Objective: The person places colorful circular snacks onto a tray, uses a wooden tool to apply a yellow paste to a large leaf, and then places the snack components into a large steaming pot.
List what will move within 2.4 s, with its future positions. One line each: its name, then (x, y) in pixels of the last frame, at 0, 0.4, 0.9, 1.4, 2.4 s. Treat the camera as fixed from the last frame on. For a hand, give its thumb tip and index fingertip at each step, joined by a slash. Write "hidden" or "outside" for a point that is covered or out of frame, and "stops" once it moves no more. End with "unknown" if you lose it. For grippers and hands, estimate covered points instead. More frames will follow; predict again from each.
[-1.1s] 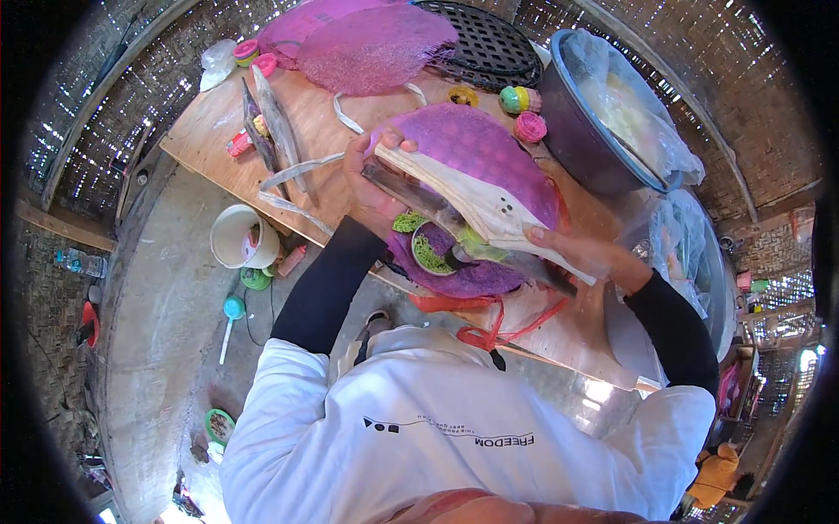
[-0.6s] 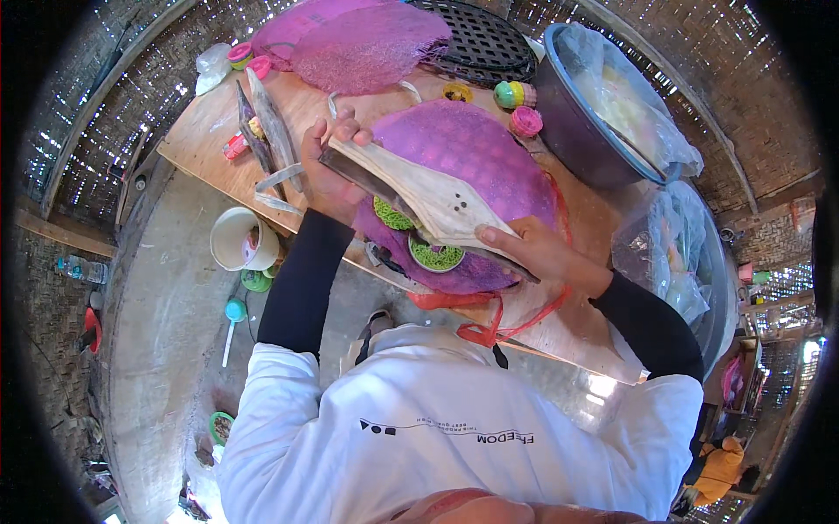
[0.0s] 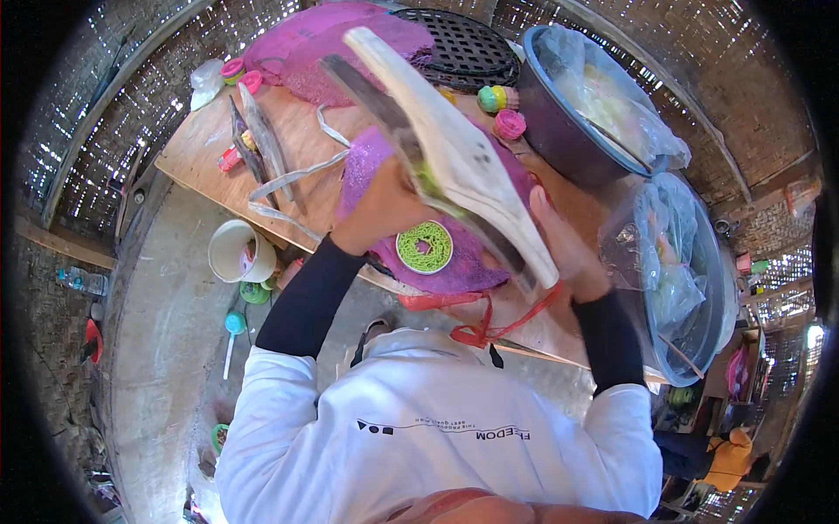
wooden dough press: (452, 170) (370, 147) (390, 165) (559, 205) (577, 210)
white ring mold: (425, 246) (423, 246) (480, 253) (486, 253) (419, 261)
left hand: (459, 207)/(457, 159) (389, 177)/(380, 150) (407, 201)/(403, 175) (479, 272)/(479, 252) (437, 315)/(451, 302)
right hand: (518, 205)/(488, 225) (423, 276)/(436, 204) (482, 274)/(501, 215) (543, 285)/(528, 280) (565, 286)/(554, 272)

